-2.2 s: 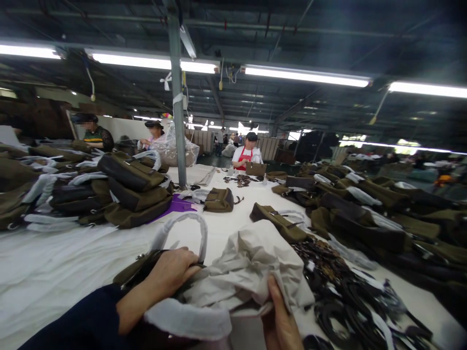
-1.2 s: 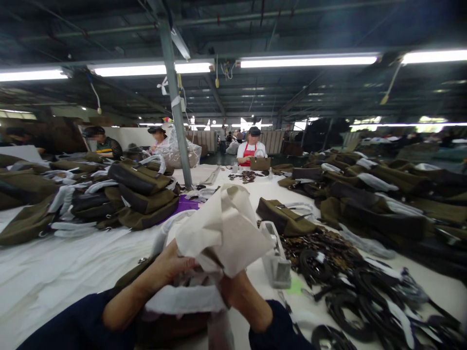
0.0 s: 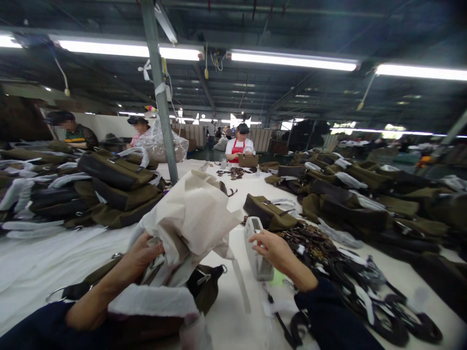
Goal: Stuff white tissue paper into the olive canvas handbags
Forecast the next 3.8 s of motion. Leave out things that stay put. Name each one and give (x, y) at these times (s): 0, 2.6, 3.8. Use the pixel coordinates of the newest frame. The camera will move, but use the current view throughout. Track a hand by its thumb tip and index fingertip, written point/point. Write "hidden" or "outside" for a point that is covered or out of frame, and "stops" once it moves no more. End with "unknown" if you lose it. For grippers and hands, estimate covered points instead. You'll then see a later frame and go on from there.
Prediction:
right hand: (252, 248)/(247, 243) (265, 246)/(268, 253) (268, 264)/(271, 271)

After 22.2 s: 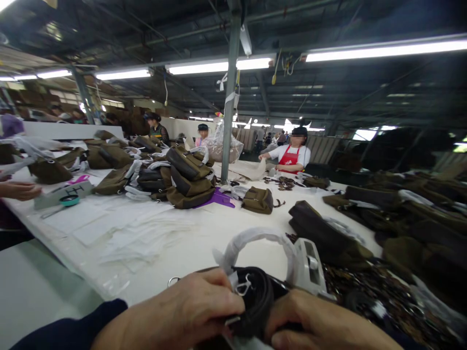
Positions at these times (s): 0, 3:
olive canvas handbag with white-wrapped handles: (252, 316) (243, 297)
left hand: (232, 329)/(241, 336) (188, 278)/(200, 272)
right hand: outside (291, 299)/(295, 281)

